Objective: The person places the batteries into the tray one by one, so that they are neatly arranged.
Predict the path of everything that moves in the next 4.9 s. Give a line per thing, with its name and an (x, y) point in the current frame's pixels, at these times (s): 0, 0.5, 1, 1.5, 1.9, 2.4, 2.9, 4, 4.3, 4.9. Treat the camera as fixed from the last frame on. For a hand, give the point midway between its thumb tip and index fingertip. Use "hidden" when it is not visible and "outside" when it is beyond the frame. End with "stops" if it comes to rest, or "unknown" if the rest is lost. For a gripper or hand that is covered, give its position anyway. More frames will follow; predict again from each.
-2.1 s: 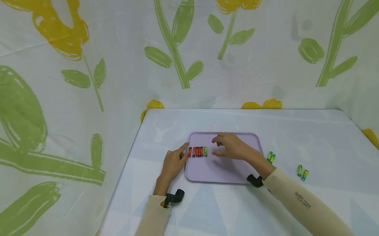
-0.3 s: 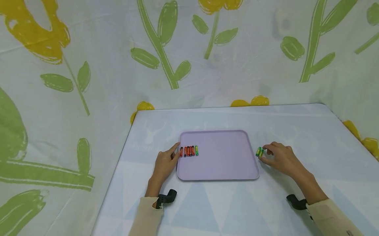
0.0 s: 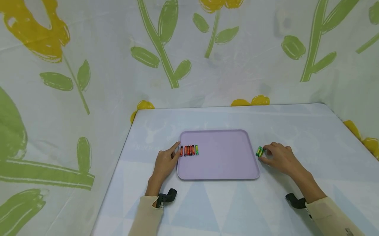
green and yellow battery: (261, 152) (259, 151) (244, 148) (228, 148) (219, 147) (209, 148) (203, 149) stops
right hand: (262, 156) (260, 154) (244, 152) (229, 150) (219, 150) (208, 151) (202, 152) (203, 149) (214, 147) (239, 151)

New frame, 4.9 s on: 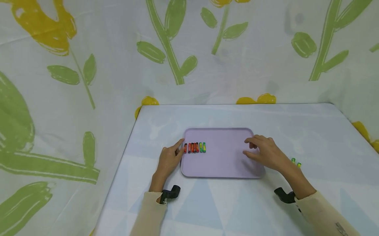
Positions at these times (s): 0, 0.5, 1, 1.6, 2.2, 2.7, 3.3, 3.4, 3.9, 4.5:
green and yellow battery: (264, 149) (264, 149) (264, 149) (264, 150) (260, 146) (244, 144) (225, 143) (222, 144) (214, 144) (209, 146)
right hand: (245, 150) (256, 151) (263, 151) (264, 152) (259, 149) (244, 148) (225, 147) (222, 147) (214, 147) (209, 147)

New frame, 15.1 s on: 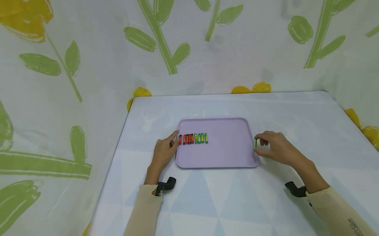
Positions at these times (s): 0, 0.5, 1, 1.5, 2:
green and yellow battery: (255, 144) (234, 138) (221, 136) (213, 136) (210, 137)
right hand: (255, 147) (234, 142) (221, 139) (212, 140) (210, 139)

